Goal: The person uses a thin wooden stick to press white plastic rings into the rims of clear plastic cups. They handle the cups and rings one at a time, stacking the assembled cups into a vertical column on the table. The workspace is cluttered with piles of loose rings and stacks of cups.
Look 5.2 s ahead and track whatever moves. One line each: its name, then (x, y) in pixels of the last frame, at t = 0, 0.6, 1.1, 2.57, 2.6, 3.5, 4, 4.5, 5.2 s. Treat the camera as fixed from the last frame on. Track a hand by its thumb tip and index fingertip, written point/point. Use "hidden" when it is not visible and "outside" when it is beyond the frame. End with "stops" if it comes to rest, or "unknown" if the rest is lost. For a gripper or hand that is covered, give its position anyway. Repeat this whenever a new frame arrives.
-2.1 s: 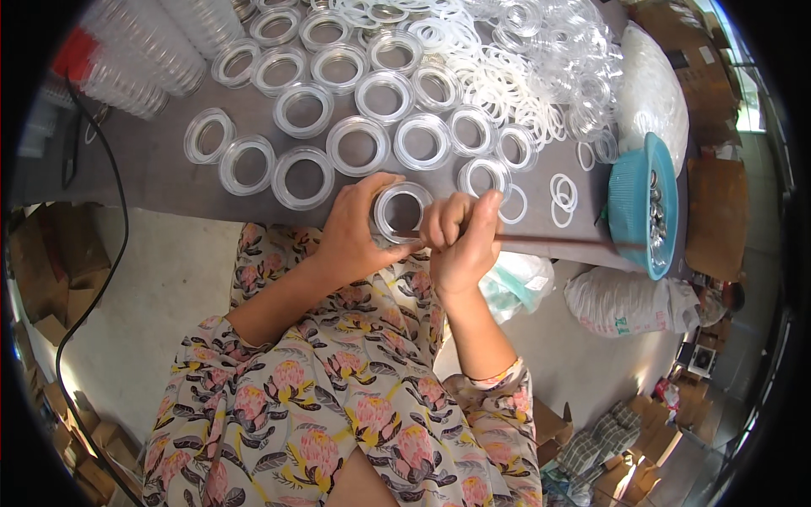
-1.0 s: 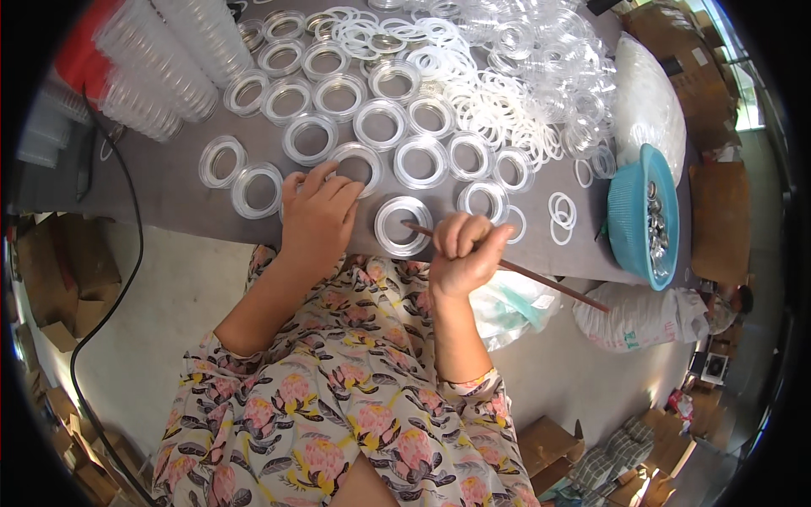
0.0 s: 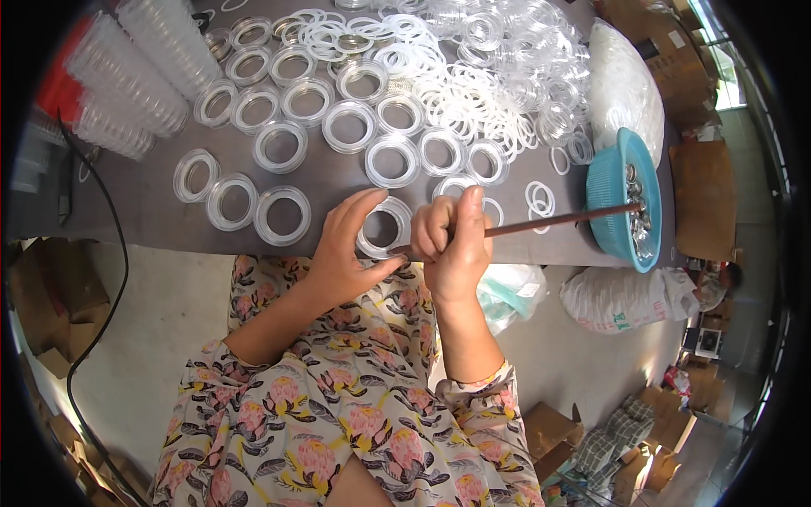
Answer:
thin brown wooden stick: (513, 228) (509, 199) (488, 225) (532, 197) (528, 190) (526, 241) (528, 230) (556, 178) (536, 247)
stack of clear plastic cups: (384, 228) (385, 226) (374, 205) (385, 212) (386, 212) (380, 207) (388, 209) stops
clear plastic cup: (383, 228) (384, 226) (374, 205) hidden hidden hidden hidden hidden hidden
clear plastic cup: (283, 215) (283, 215) (283, 215) (383, 212) (383, 212) (378, 209) hidden hidden hidden
clear plastic cup: (232, 203) (232, 203) (232, 203) (232, 203) (232, 203) (279, 195) (386, 209) stops
left hand: (395, 259)/(383, 193) (399, 259)/(366, 181) (372, 256)/(360, 205) (386, 243)/(376, 174) (386, 244)/(376, 174) (287, 236)/(292, 213) (399, 248)/(379, 166) (401, 246)/(382, 169) (355, 217)/(321, 148)
right hand: (485, 185)/(452, 247) (454, 159)/(444, 231) (466, 178)/(422, 225) (483, 137)/(461, 207) (478, 135)/(461, 208) (572, 204)/(499, 236) (536, 181)/(489, 246) (511, 118)/(485, 202) (557, 198)/(486, 235)

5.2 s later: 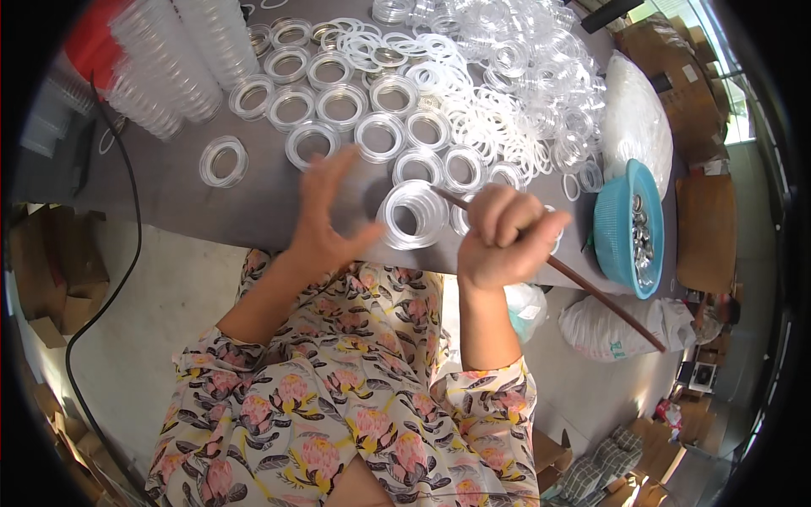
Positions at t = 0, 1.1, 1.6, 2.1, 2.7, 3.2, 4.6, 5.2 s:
thin brown wooden stick: (549, 260) (544, 225) (563, 192) (552, 227) (600, 269) (556, 210) (604, 263) (571, 220)
clear plastic cup: (313, 146) (415, 219) (419, 218) (417, 211) hidden hidden hidden hidden
clear plastic cup: (223, 161) (223, 161) (223, 161) (222, 160) (426, 204) (416, 206) hidden hidden
clear plastic cup: (379, 137) (379, 137) (379, 137) (379, 137) (379, 137) (379, 137) (429, 200) (423, 202)
left hand: (377, 223)/(355, 153) (420, 251)/(414, 171) (429, 254)/(418, 173) (243, 184)/(230, 155) (402, 243)/(427, 224) (422, 245)/(413, 158) (398, 235)/(421, 224) (437, 248)/(427, 159)
right hand: (569, 216)/(504, 246) (553, 175)/(497, 227) (548, 143)/(517, 216) (576, 183)/(514, 224) (655, 249)/(591, 275) (566, 156)/(508, 215) (655, 236)/(588, 260) (595, 168)/(533, 226)

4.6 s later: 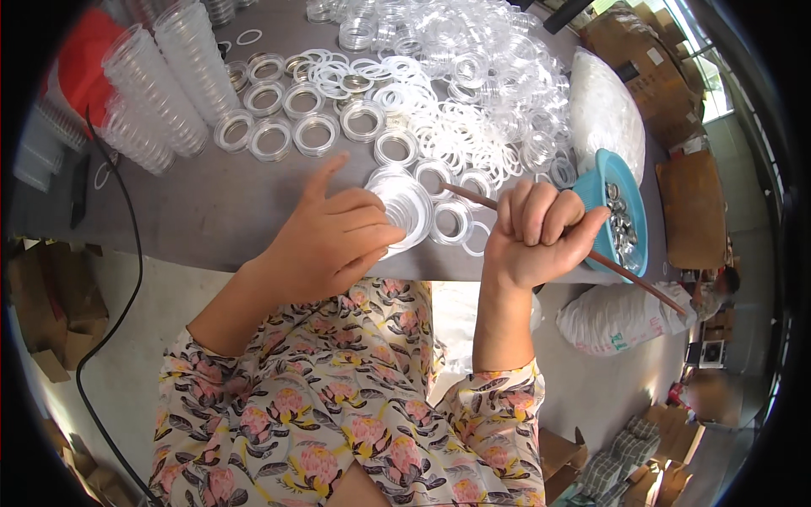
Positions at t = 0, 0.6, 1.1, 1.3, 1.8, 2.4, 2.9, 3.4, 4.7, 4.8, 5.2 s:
thin brown wooden stick: (568, 245) (525, 207) (520, 167) (530, 183) (574, 233) (586, 236) (536, 191) (539, 151) (614, 241) (615, 242) (560, 192)
stack of clear plastic cups: (395, 215) (393, 216) (397, 216) (394, 213) (391, 214) (394, 212) (398, 209) (403, 211) (406, 206) stops
clear plastic cup: (316, 133) (316, 133) (316, 133) (316, 133) (344, 122) (406, 203) (403, 204) (410, 206) hidden hidden hidden
clear plastic cup: (270, 139) (270, 139) (270, 139) (270, 139) (270, 139) (270, 139) (270, 139) (270, 139) (417, 195) stops
left hand: (374, 244)/(393, 232) (412, 253)/(394, 173) (414, 253)/(397, 173) (408, 248)/(394, 169) (334, 162)/(341, 139) (380, 252)/(409, 226) (408, 246)/(400, 163) (415, 247)/(405, 164) (381, 241)/(414, 222) (393, 240)/(424, 193) (423, 247)/(413, 154)
right hand: (615, 210)/(551, 243) (541, 156)/(491, 218) (509, 109)/(499, 190) (530, 131)/(483, 194) (613, 195)/(551, 234) (637, 199)/(574, 243) (555, 138)/(500, 201) (532, 94)/(512, 176) (660, 198)/(593, 240) (659, 192)/(599, 241) (577, 134)/(532, 207)

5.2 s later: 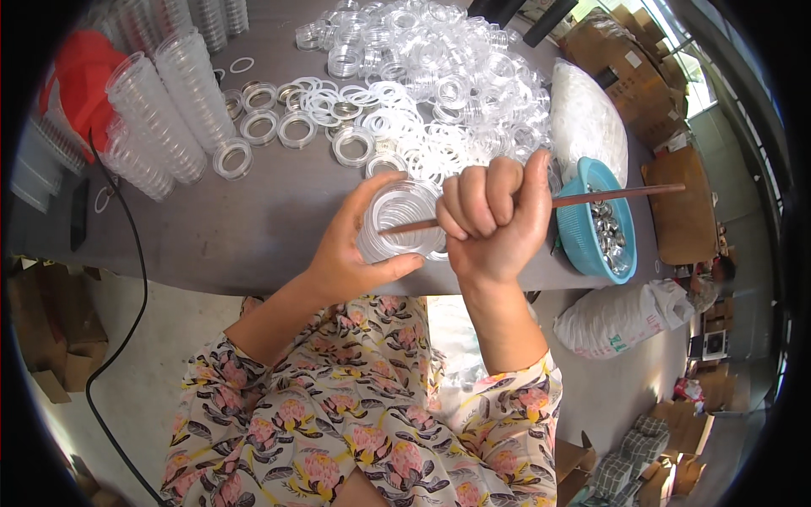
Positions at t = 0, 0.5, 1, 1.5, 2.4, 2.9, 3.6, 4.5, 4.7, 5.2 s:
thin brown wooden stick: (535, 204) (542, 168) (577, 194) (568, 231) (549, 199) (563, 124) (561, 200) (607, 232) (570, 200) (588, 86)
stack of clear plastic cups: (400, 226) (403, 225) (394, 217) (388, 229) (405, 220) (406, 216) (399, 226) (404, 219) (412, 212) (419, 216)
clear plastic cup: (232, 158) (232, 158) (232, 158) (248, 159) (413, 214) (414, 211) (411, 209) hidden hidden hidden
clear plastic cup: (352, 147) (352, 147) (352, 147) (352, 147) (352, 147) (352, 147) (351, 147) (419, 198) (417, 205) (426, 211)
left hand: (415, 263)/(401, 177) (418, 262)/(402, 176) (407, 255)/(390, 169) (256, 178)/(253, 158) (420, 258)/(401, 161) (422, 251)/(398, 161) (354, 170)/(352, 146) (404, 239)/(425, 198) (425, 254)/(416, 153) (439, 258)/(423, 159)
right hand: (548, 150)/(510, 219) (529, 115)/(513, 196) (564, 135)/(528, 208) (593, 176)/(536, 227) (566, 140)/(527, 215) (526, 73)/(524, 166) (594, 144)/(539, 207) (664, 189)/(610, 244) (605, 133)/(570, 218) (535, 34)/(544, 131)

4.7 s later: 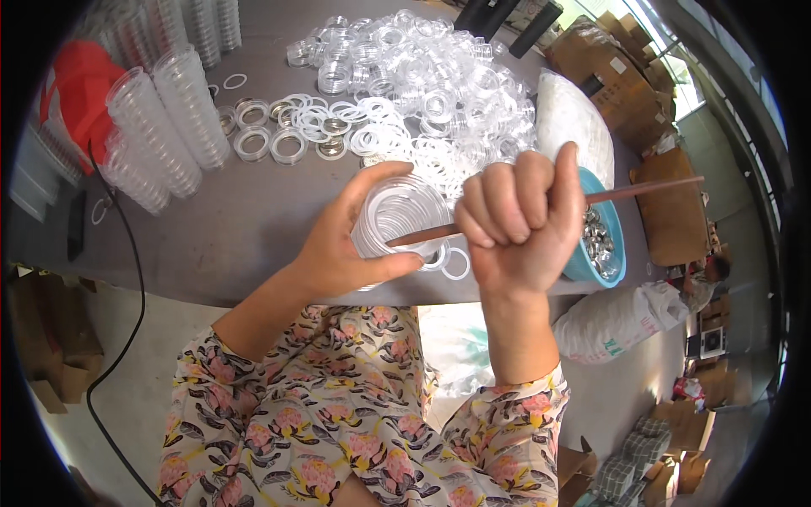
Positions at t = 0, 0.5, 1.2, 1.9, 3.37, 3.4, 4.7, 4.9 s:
thin brown wooden stick: (547, 207) (561, 97) (575, 191) (563, 176) (545, 143) (547, 136) (488, 240) (482, 250)
left hand: (413, 264)/(402, 168) (425, 267)/(409, 173) (427, 262)/(409, 167) (425, 265)/(408, 171) (422, 259)/(394, 168) (423, 260)/(396, 168) (388, 284)/(369, 222) (372, 281)/(351, 225)
right hand: (580, 141)/(548, 224) (510, 51)/(520, 142) (572, 121)/(517, 199) (564, 110)/(519, 193) (507, 71)/(484, 160) (513, 74)/(486, 162) (431, 243)/(422, 215) (423, 223)/(419, 202)

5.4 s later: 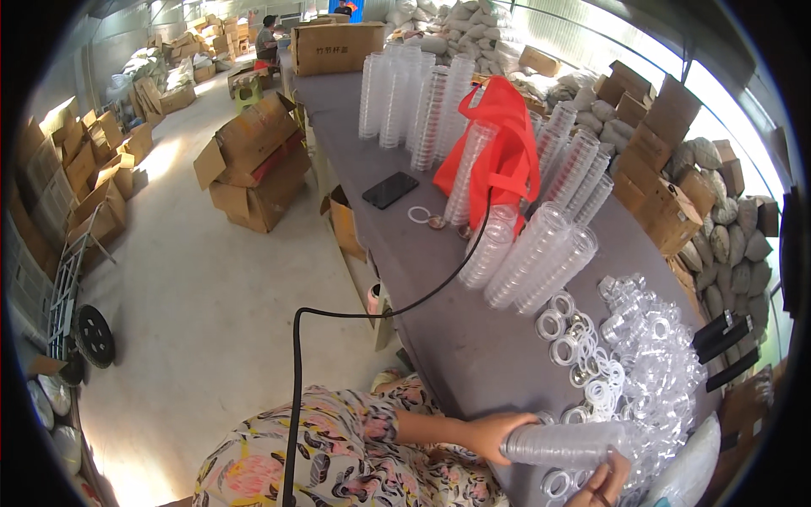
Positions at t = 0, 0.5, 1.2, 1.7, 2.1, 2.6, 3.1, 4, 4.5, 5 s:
thin brown wooden stick: (601, 498) (554, 423) (516, 388) (495, 370) (489, 352) (495, 374) (508, 391) (538, 467) (569, 495) (557, 427)
stack of clear plastic cups: (566, 445) (518, 347) (503, 323) (498, 306) (489, 297) (500, 315) (499, 311) (508, 287) stops
clear plastic cup: hidden hidden (513, 392) (513, 392) (513, 392) (513, 392) (513, 392) (513, 392) (516, 421) (523, 411)
white plastic ring: hidden hidden hidden hidden hidden hidden hidden (510, 391) (513, 421) (509, 440)
left hand: (511, 460)/(541, 422) (489, 337)/(494, 285) (514, 318)/(509, 252) (516, 303)/(512, 243) (509, 289)/(500, 230) (519, 324)/(511, 259) (474, 358)/(468, 319) (479, 376)/(493, 340) (504, 435)/(521, 412) (517, 413)/(514, 406)
right hand: (601, 463)/(610, 451) (560, 403)/(555, 395) (502, 378)/(509, 371) (480, 357)/(475, 349) (468, 354)/(477, 341) (477, 363)/(483, 350) (489, 379)/(492, 365) (558, 449)/(532, 439) (572, 466)/(548, 464) (536, 444)/(532, 442)

